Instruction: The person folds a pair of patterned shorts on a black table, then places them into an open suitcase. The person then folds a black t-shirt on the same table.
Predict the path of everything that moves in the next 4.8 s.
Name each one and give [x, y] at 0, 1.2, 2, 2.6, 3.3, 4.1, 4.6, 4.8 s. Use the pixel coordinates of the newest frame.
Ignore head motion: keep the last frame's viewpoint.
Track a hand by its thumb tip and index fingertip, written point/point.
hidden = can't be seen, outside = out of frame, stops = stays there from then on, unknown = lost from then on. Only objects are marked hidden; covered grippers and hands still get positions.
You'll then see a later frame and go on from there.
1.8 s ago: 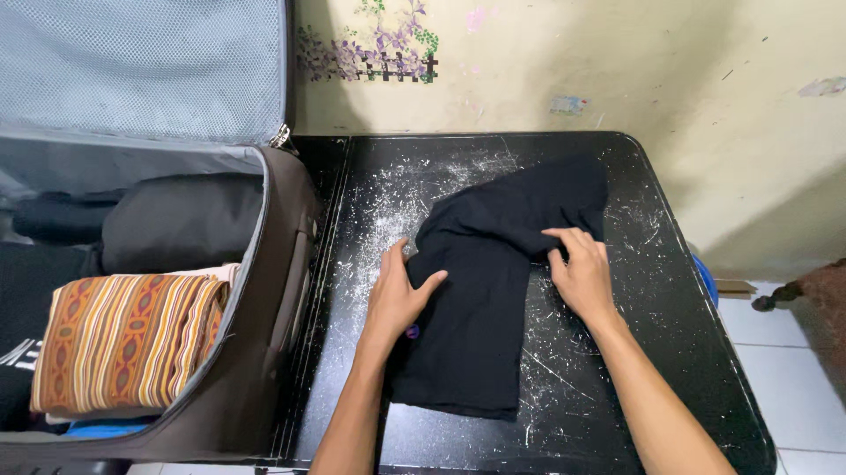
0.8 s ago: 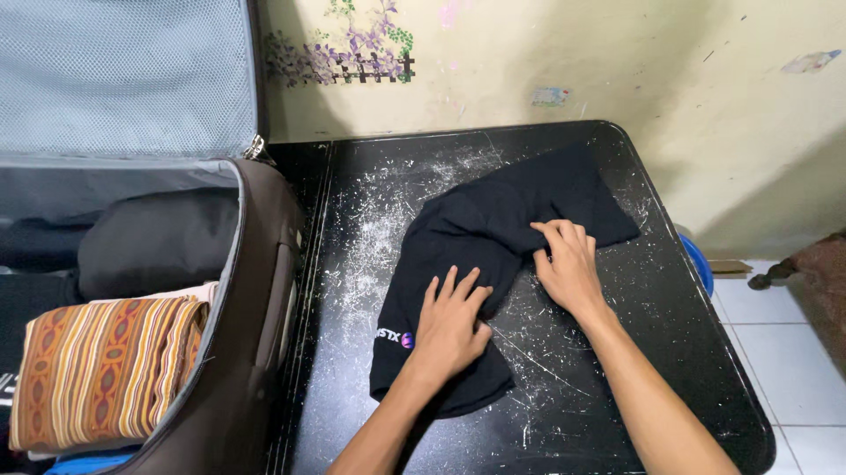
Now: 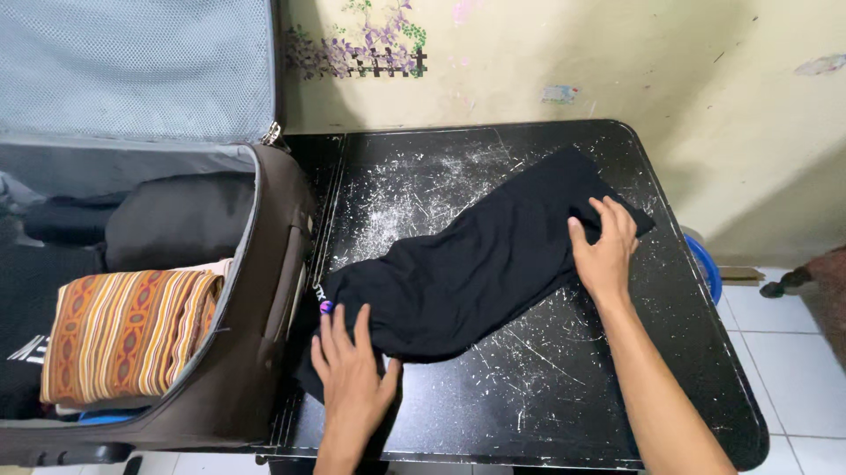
black t-shirt with white logo: [469, 274] [500, 232] [505, 327] [511, 316] [512, 320] [510, 322] [515, 285] [525, 290]
left hand: [396, 356]/[362, 305] [379, 230]/[361, 223] [458, 260]/[448, 220] [473, 263]/[470, 231] [466, 258]/[460, 219] [449, 243]/[444, 237] [398, 223]/[392, 220] [367, 219]/[360, 210]
right hand: [573, 225]/[589, 204] [490, 294]/[495, 265] [462, 279]/[468, 249] [486, 271]/[483, 255] [482, 260]/[489, 274] [495, 250]/[479, 267] [576, 221]/[546, 217] [650, 212]/[623, 211]

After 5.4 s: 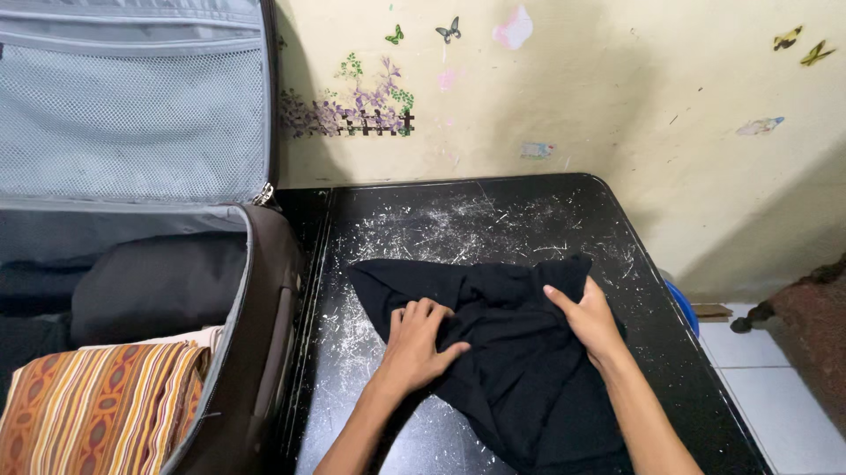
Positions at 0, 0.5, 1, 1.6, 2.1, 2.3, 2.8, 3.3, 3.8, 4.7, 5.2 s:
black t-shirt with white logo: [516, 346] [501, 328] [493, 326] [478, 331] [477, 302] [476, 307] [487, 304] [493, 310] [507, 318] [529, 373] [523, 343]
left hand: [466, 347]/[450, 314] [416, 298]/[406, 284] [444, 337]/[438, 334] [449, 337]/[430, 307] [433, 324]/[423, 291] [445, 335]/[426, 298] [451, 338]/[431, 289] [436, 320]/[439, 314] [502, 450]/[519, 386] [481, 325]/[482, 308] [458, 250]/[432, 233]
right hand: [546, 288]/[551, 273] [579, 268]/[599, 249] [514, 307]/[525, 304] [474, 294]/[495, 273] [564, 172]/[579, 163] [487, 257]/[506, 229] [569, 278]/[579, 283] [557, 327]/[566, 304] [624, 419]/[600, 389] [527, 317]/[526, 283] [506, 300]/[511, 264]

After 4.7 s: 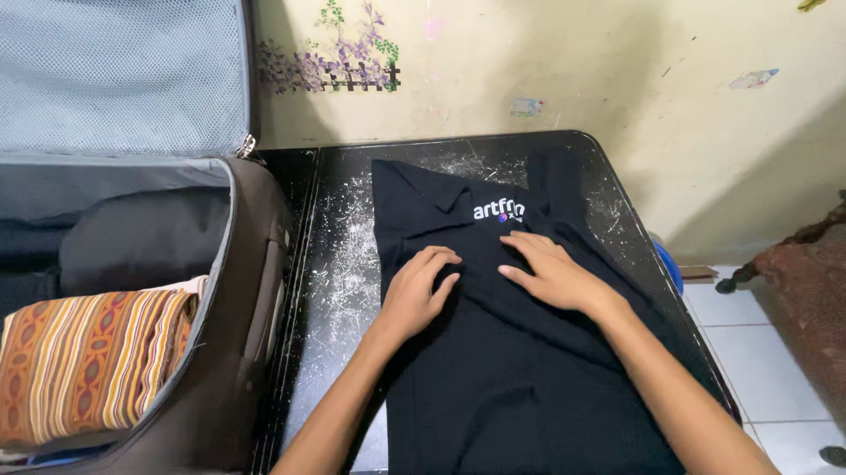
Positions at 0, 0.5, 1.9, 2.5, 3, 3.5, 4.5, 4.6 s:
black t-shirt with white logo: [502, 323] [500, 299] [510, 303] [495, 291] [495, 274] [495, 277] [484, 270] [484, 276]
left hand: [456, 277]/[456, 260] [439, 210]/[413, 193] [445, 237]/[413, 211] [443, 235]/[411, 210] [442, 235]/[411, 210] [442, 232]/[403, 209] [380, 173]/[363, 157] [403, 194]/[380, 176]
right hand: [502, 271]/[504, 239] [483, 256]/[490, 222] [657, 219]/[677, 209] [500, 198]/[504, 201] [509, 135]/[518, 119] [486, 204]/[495, 174] [478, 205]/[486, 173] [477, 205]/[485, 174]

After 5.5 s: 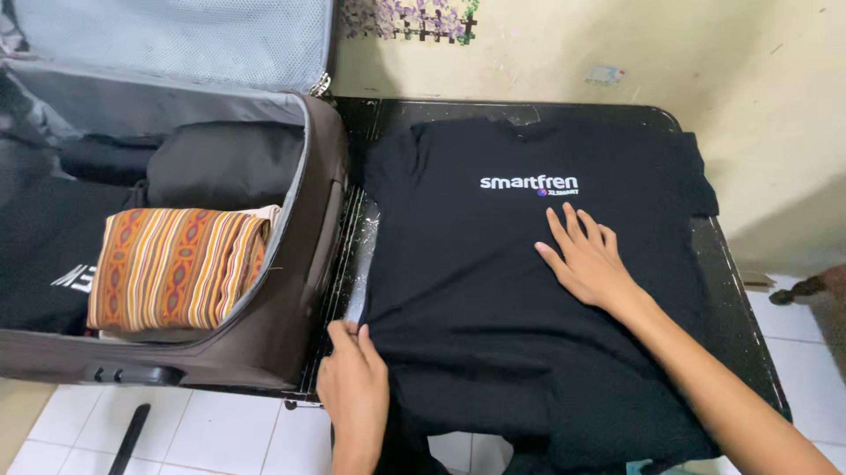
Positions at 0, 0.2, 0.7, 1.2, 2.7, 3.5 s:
left hand: [365, 331]/[352, 330] [387, 344]/[357, 321] [421, 428]/[395, 414] [397, 425]/[401, 434] [422, 327]/[391, 288] [451, 187]/[433, 163]
right hand: [541, 249]/[552, 211] [566, 312]/[579, 258] [715, 435]/[739, 450] [731, 443]/outside [591, 225]/[614, 194] [633, 183]/[662, 158]

